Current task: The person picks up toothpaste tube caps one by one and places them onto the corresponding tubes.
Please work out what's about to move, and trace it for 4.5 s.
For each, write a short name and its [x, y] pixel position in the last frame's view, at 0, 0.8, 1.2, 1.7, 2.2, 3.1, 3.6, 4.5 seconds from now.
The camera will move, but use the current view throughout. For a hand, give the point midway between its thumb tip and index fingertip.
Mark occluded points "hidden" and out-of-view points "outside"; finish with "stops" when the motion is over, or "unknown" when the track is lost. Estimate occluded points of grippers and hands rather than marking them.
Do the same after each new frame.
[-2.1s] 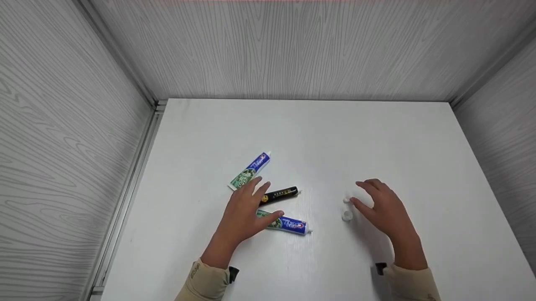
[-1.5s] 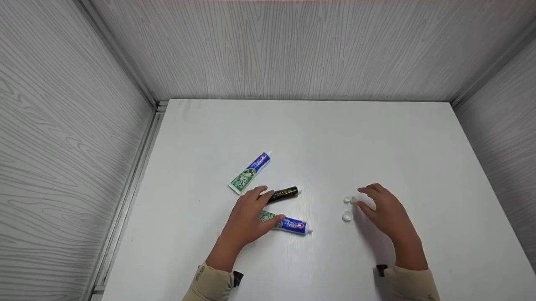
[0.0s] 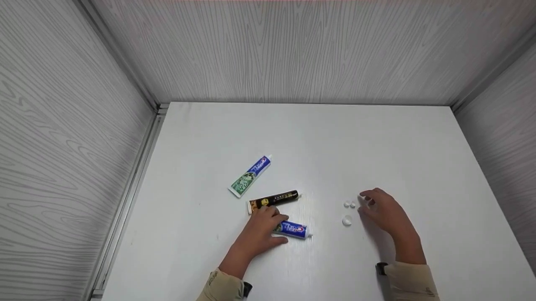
blue and green toothpaste tube: [285, 228] [286, 229] [288, 227] [290, 226] [292, 225] [295, 223] stops
small white cap: [353, 205] [354, 203] [354, 203] [355, 202] [357, 201] [352, 204] [345, 209] [332, 218]
left hand: [285, 224] [284, 225] [285, 224] [288, 224] [290, 222] [293, 220] stops
right hand: [358, 197] [352, 199] [350, 201] [350, 200] [354, 198] [347, 201] [339, 207] [327, 216]

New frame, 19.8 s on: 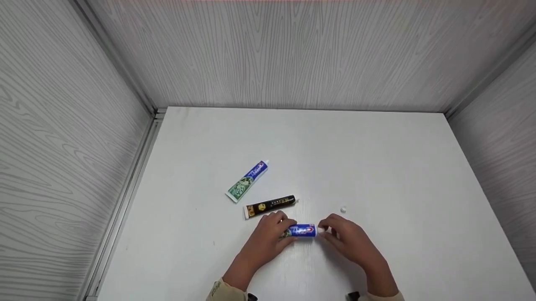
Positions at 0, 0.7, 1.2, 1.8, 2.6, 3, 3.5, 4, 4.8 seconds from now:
blue and green toothpaste tube: [295, 230] [293, 229] [287, 225] [283, 223] stops
small white cap: [321, 230] [319, 229] [314, 225] [309, 223] stops
left hand: [293, 227] [292, 226] [288, 221] [283, 219] [282, 216] [278, 207] [272, 196] stops
right hand: [317, 228] [314, 226] [326, 217] [343, 208] [345, 209] [340, 217] stops

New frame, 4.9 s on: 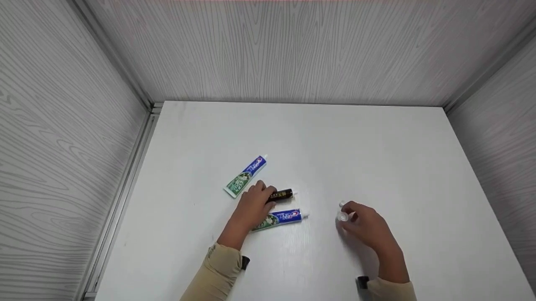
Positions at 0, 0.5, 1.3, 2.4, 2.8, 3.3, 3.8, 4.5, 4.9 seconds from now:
black toothpaste tube: [274, 196] [275, 198] [288, 212] [293, 216] [293, 218] stops
large white cap: [342, 217] [337, 214] [329, 214] [321, 216] stops
left hand: [273, 193] [274, 195] [287, 209] [293, 214] stops
right hand: [337, 214] [332, 210] [323, 211] [314, 214] [313, 216] [313, 214] [317, 207] [318, 220] [316, 216]

